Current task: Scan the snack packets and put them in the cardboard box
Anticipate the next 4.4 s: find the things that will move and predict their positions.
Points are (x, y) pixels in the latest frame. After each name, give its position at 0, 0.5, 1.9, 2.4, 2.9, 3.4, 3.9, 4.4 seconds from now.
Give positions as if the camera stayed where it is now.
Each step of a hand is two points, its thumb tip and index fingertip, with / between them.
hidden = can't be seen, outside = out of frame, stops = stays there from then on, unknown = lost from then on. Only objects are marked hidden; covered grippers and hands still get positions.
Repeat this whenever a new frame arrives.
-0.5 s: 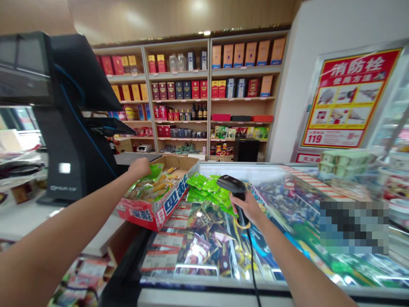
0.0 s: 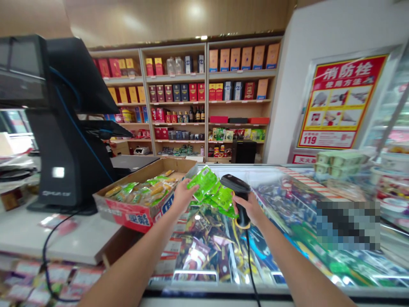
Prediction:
black handheld barcode scanner: (239, 191) (234, 194) (253, 186) (252, 186) (249, 187) (246, 188) (235, 194) (234, 194)
green snack packet: (202, 181) (204, 190) hidden hidden hidden hidden hidden hidden
green snack packet: hidden hidden hidden hidden (156, 171) (194, 177) (201, 191) (200, 193)
left hand: (202, 183)/(194, 183) (204, 196)/(198, 195) (189, 166)/(187, 167) unknown
right hand: (232, 197)/(232, 200) (228, 203)/(232, 207) (248, 184)/(248, 186) (246, 186)/(245, 187) (242, 188)/(242, 189) (239, 189)/(240, 193) (229, 203)/(229, 204) (229, 204)/(231, 207)

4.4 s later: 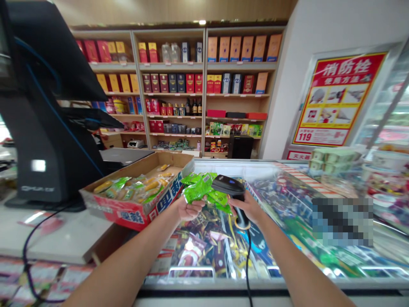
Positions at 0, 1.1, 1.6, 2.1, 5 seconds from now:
black handheld barcode scanner: (233, 190) (255, 180) (251, 181) stops
green snack packet: (120, 183) (120, 183) (120, 183) (157, 158) hidden
left hand: (202, 198)/(203, 196) (206, 171)/(206, 168) unknown
right hand: (227, 201)/(229, 204) (248, 179)/(247, 182) (243, 181)/(243, 185) (242, 183)/(241, 186) (245, 181)/(244, 182)

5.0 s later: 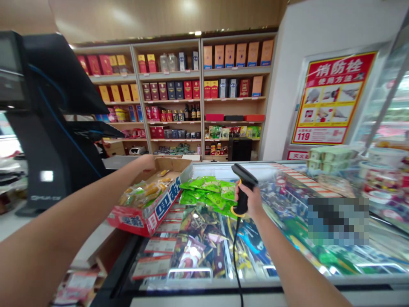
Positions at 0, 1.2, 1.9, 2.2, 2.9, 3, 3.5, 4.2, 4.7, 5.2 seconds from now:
black handheld barcode scanner: (245, 182) (240, 185) (240, 186) (227, 194) (222, 200) (225, 196) (255, 181) (246, 183) (244, 184) (242, 184)
green snack packet: hidden (136, 187) (195, 188) (199, 204) (196, 210) (197, 208) (219, 180) hidden hidden hidden
left hand: (161, 166)/(154, 167) (137, 179)/(137, 177) (195, 170)/(189, 175) (197, 184)/(191, 194) (198, 188)/(188, 197) (198, 188)/(188, 197) (215, 165)/(211, 173) (156, 185)/(154, 180) (154, 195)/(149, 195) unknown
right hand: (239, 184)/(239, 184) (233, 188)/(233, 188) (234, 187)/(233, 188) (223, 205)/(224, 204) (220, 211)/(222, 211) (221, 206)/(222, 206) (249, 179)/(249, 181) (240, 182)/(240, 185) (237, 184)/(237, 188) (235, 186)/(235, 188)

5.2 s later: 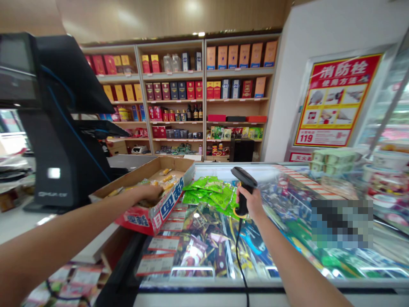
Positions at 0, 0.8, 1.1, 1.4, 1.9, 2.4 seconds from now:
black handheld barcode scanner: (245, 185) (246, 184) (242, 186) (233, 193) (229, 194) (229, 194)
small clear snack packet: hidden (161, 170) (191, 168) (200, 189) (204, 189) (204, 190)
right hand: (237, 186)/(238, 189) (239, 185)/(240, 188) (236, 187)/(236, 191) (228, 198)/(227, 199) (225, 202)/(226, 205) (225, 202)/(226, 204)

